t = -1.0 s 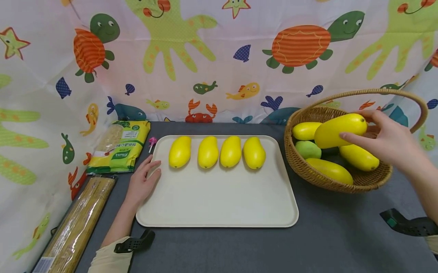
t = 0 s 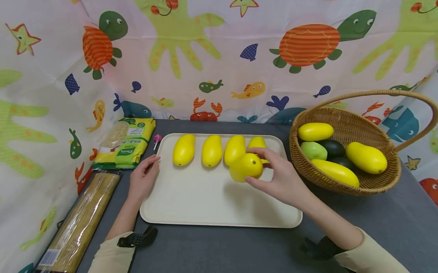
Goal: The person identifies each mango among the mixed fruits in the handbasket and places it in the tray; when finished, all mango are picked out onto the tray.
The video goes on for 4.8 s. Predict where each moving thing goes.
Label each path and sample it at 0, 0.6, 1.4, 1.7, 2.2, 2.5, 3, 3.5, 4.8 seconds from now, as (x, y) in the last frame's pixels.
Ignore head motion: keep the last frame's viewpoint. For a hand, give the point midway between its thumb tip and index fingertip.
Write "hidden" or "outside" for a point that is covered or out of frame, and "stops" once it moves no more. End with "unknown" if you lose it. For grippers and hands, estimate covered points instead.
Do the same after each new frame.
yellow mango: (246, 168) (195, 185) (172, 193) stops
right hand: (248, 166) (194, 187) (171, 202) (169, 208) (170, 206) (170, 206) (170, 206) (179, 200) (314, 145)

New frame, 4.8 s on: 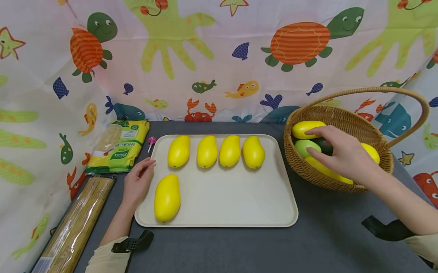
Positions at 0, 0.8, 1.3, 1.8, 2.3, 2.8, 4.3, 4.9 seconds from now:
yellow mango: (370, 154) (359, 155) (348, 153) (337, 150) (326, 148) (283, 165) (207, 195) (204, 197)
right hand: (307, 143) (350, 147) unknown

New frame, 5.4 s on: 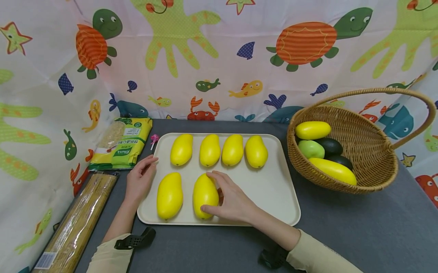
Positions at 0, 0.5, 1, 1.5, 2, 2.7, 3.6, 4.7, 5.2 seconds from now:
yellow mango: (333, 171) (333, 171) (333, 171) (333, 171) (333, 171) (335, 170) (324, 146) (252, 183) (243, 193)
right hand: (206, 189) (206, 189) (228, 183) (291, 154) (330, 162) (326, 169) (322, 140) (255, 173) (247, 179)

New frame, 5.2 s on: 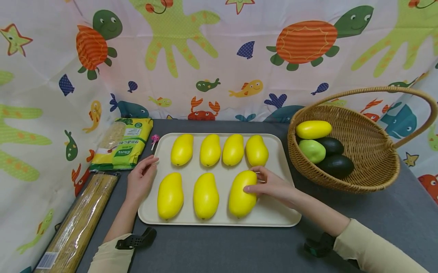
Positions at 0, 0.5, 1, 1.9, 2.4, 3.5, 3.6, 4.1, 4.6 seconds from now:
right hand: (247, 179) (242, 180) (240, 180) (240, 178) (240, 178) (271, 169) (281, 162) (315, 126) (323, 128)

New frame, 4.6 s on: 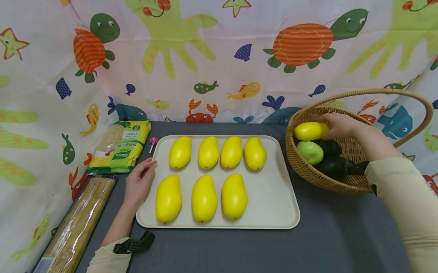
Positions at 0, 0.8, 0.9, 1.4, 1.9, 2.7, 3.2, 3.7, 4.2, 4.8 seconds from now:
yellow mango: (311, 131) (311, 131) (314, 130) (323, 127) (321, 141) (272, 187) (265, 199) (264, 198) stops
right hand: (321, 129) (317, 131) (318, 130) (331, 125) (330, 131) (272, 167) (263, 180) (260, 179) stops

